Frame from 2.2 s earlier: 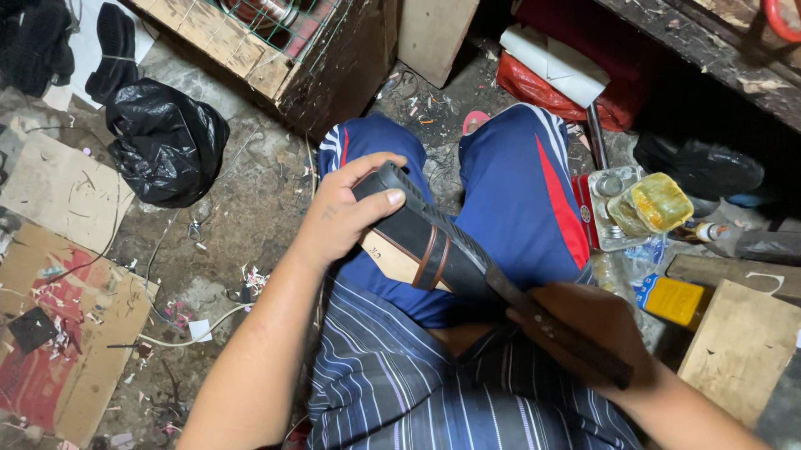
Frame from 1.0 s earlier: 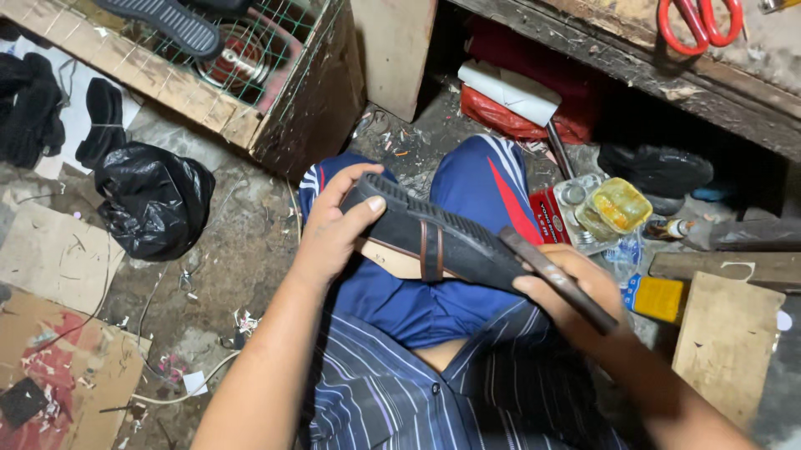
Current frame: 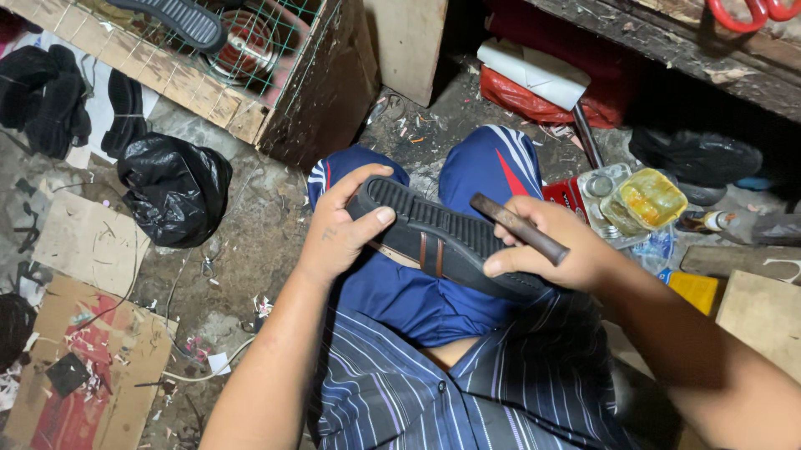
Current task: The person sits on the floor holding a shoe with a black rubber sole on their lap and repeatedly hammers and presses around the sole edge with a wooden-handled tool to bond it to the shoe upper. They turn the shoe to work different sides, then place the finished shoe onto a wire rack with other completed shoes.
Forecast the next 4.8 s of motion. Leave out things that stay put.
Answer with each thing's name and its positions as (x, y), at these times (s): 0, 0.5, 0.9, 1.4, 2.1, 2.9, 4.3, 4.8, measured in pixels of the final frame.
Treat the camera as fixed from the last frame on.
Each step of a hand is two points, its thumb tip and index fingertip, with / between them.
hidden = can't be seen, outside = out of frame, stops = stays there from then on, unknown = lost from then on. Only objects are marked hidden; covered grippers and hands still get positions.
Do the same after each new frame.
black shoe with brown-trimmed strap on a wooden last: (444, 243) (441, 233) (443, 221) (434, 224) (423, 222) (383, 253) (355, 251) (347, 275)
cobbler's hammer with wooden handle: (519, 229) (534, 254) (611, 313) (537, 264) (502, 235) (442, 260) (510, 237) (515, 278)
left hand: (390, 216)/(388, 175) (385, 196)/(378, 166) (396, 152)/(395, 165) (395, 161)/(394, 165) (394, 164)/(391, 162) (344, 169)/(365, 185) (386, 299)/(346, 199) (357, 280)/(361, 211)
right hand: (490, 270)/(505, 242) (504, 286)/(530, 257) (568, 309)/(576, 298) (509, 270)/(513, 261) (473, 239)/(503, 238) (412, 262)/(405, 232) (455, 249)/(465, 178) (456, 286)/(437, 233)

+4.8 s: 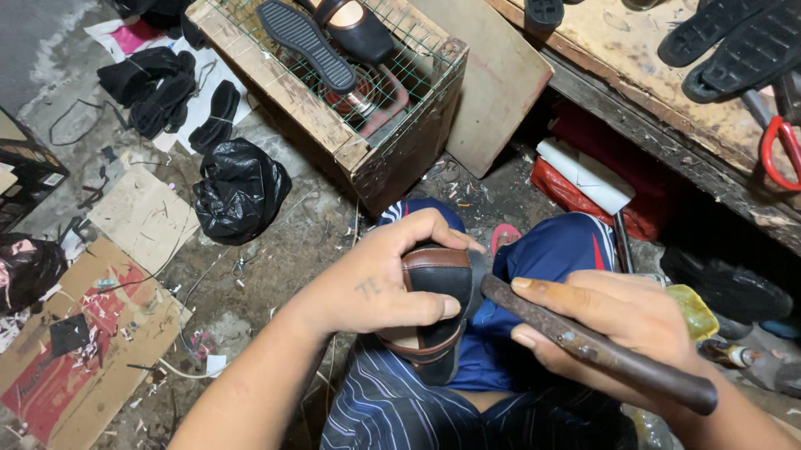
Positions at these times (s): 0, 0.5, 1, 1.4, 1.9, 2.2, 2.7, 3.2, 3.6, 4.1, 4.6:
black shoe with brown-trimmed strap on a wooden last: (438, 304) (453, 312) (441, 303) (448, 286) (450, 306) (439, 315) (402, 276) (394, 251) (396, 245) (393, 244) (401, 244)
cobbler's hammer with wooden handle: (588, 344) (590, 381) (557, 367) (615, 346) (617, 366) (592, 387) (573, 400) (515, 339) (503, 331) (508, 347) (489, 274)
left hand: (449, 309)/(461, 254) (470, 330)/(479, 279) (458, 296)/(462, 251) (457, 325)/(463, 258) (458, 348)/(484, 268) (446, 351)/(464, 253) (385, 300)/(417, 264) (387, 258)/(396, 238) (394, 254)/(402, 235) (386, 251)/(396, 233) (399, 251)/(404, 231)
right hand: (528, 339)/(525, 288) (526, 366)/(509, 322) (496, 341)/(487, 298) (549, 347)/(540, 290) (530, 367)/(518, 320) (528, 380)/(508, 330) (511, 390)/(501, 341) (473, 326)/(475, 287) (458, 305)/(461, 265) (480, 335)/(485, 298) (455, 266)/(464, 247)

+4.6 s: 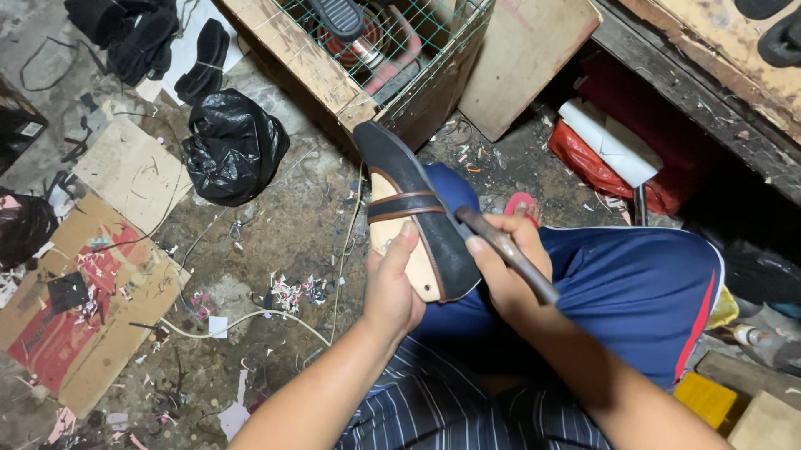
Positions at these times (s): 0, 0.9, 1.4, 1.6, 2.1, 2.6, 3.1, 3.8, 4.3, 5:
black shoe with brown-trimmed strap on a wooden last: (413, 219) (436, 219) (449, 234) (442, 233) (452, 234) (413, 237) (415, 233) (411, 228) (416, 217) (424, 222)
cobbler's hammer with wooden handle: (507, 252) (524, 268) (541, 267) (567, 271) (549, 256) (534, 292) (503, 282) (495, 268) (547, 323) (538, 295)
left hand: (411, 227)/(416, 203) (428, 227)/(434, 203) (431, 238)/(447, 214) (418, 236)/(438, 212) (436, 251)/(449, 224) (389, 153)/(387, 149) (403, 149)/(397, 157) (393, 141)/(392, 156) (426, 133)/(421, 137) (438, 139)/(426, 138)
right hand: (470, 243)/(480, 221) (491, 273)/(498, 251) (505, 256)/(521, 260) (527, 264)/(526, 258) (513, 259)/(506, 247) (492, 292)/(498, 278) (469, 276)/(484, 276) (458, 259)/(472, 256) (497, 330)/(512, 316) (493, 306)/(517, 300)

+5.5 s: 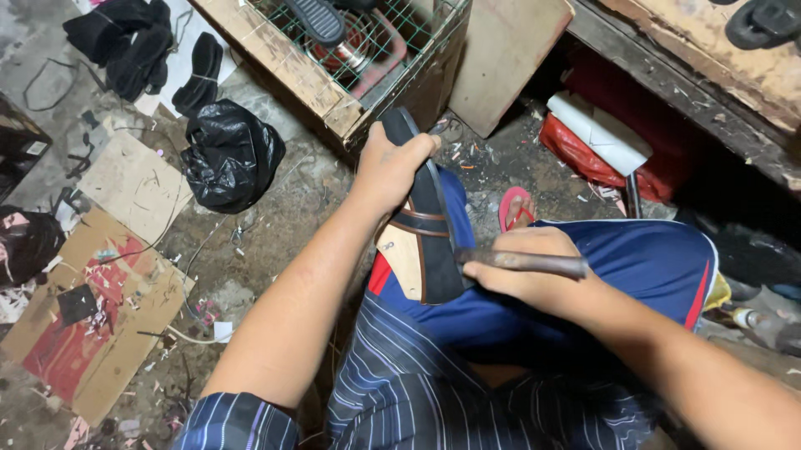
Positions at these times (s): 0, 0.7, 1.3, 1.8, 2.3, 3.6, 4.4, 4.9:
black shoe with brown-trimmed strap on a wooden last: (421, 219) (418, 228) (433, 272) (434, 273) (439, 277) (452, 275) (453, 287) (452, 283)
cobbler's hammer with wooden handle: (523, 261) (526, 238) (511, 301) (503, 291) (498, 303) (486, 159) (527, 300) (528, 281)
left hand: (431, 141)/(410, 137) (419, 151)/(390, 144) (430, 193)/(403, 174) (419, 185)/(405, 178) (416, 187)/(412, 183) (437, 175)/(457, 183) (443, 193)/(459, 207) (441, 190)/(457, 205)
right hand: (471, 275)/(506, 280) (477, 249)/(501, 268) (467, 295)/(486, 301) (461, 282)/(478, 285) (460, 285)/(473, 284) (448, 156)/(452, 158) (483, 285)/(502, 291) (478, 260)/(495, 270)

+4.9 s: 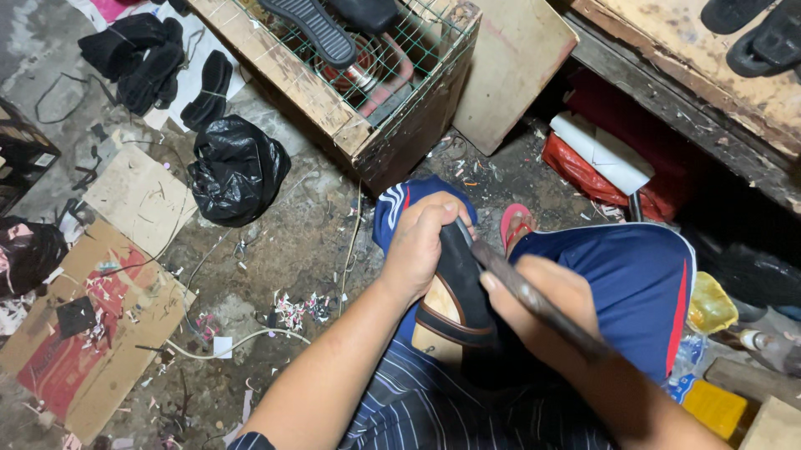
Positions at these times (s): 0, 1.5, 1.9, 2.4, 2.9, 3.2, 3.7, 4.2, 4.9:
black shoe with brown-trimmed strap on a wooden last: (459, 302) (460, 294) (489, 271) (505, 294) (522, 283) (518, 291) (501, 284) (514, 258) (502, 237)
cobbler's hammer with wooden handle: (536, 301) (546, 223) (673, 390) (625, 363) (677, 354) (705, 407) (636, 335) (733, 344) (782, 380)
left hand: (448, 209)/(464, 224) (493, 268)/(464, 216) (527, 309)/(521, 240) (537, 330)/(546, 266) (554, 332)/(548, 267) (546, 330)/(546, 271) (537, 333)/(536, 242) (497, 313)/(525, 218) (486, 258)/(505, 201)
right hand: (486, 280)/(503, 289) (501, 212)/(502, 226) (583, 368)/(592, 355) (542, 328)/(561, 329) (615, 347)/(630, 308) (625, 382)/(646, 379) (568, 323)/(590, 323) (684, 309)/(682, 295) (628, 309)/(641, 285)

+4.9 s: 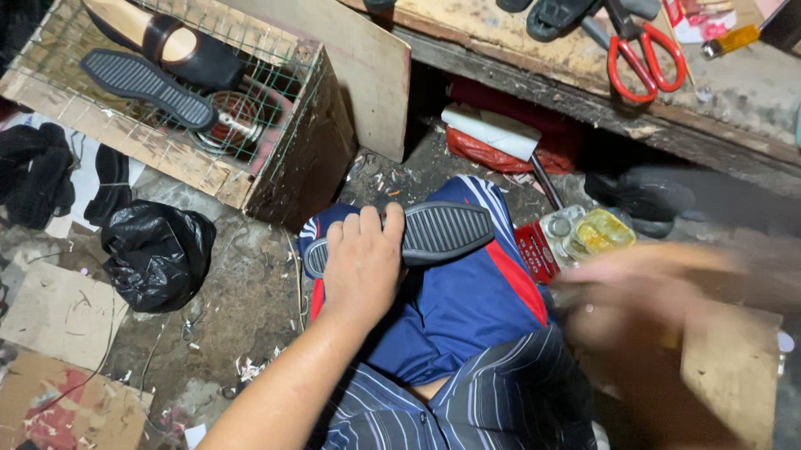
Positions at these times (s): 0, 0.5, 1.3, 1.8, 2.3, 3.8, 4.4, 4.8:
black shoe with brown-trimmed strap on a wooden last: (400, 238) (407, 234) (397, 257) (400, 260) (391, 259) (399, 242) (386, 254) (360, 311)
cobbler's hammer with wooden handle: (626, 285) (516, 265) (509, 338) (510, 348) (510, 348) (459, 186) (448, 207) (511, 266)
left hand: (395, 261)/(389, 205) (394, 234)/(397, 202) (409, 299)/(392, 231) (362, 245)/(319, 207) (356, 242)/(336, 233) (360, 200)/(346, 198) (349, 199)/(340, 204) (344, 249)/(334, 255)
right hand: (515, 265)/(524, 241) (499, 292)/(505, 274) (521, 342)/(529, 312) (474, 258)/(464, 239) (438, 251)/(438, 230) (430, 233)/(447, 226) (416, 232)/(422, 220) (476, 287)/(485, 238)

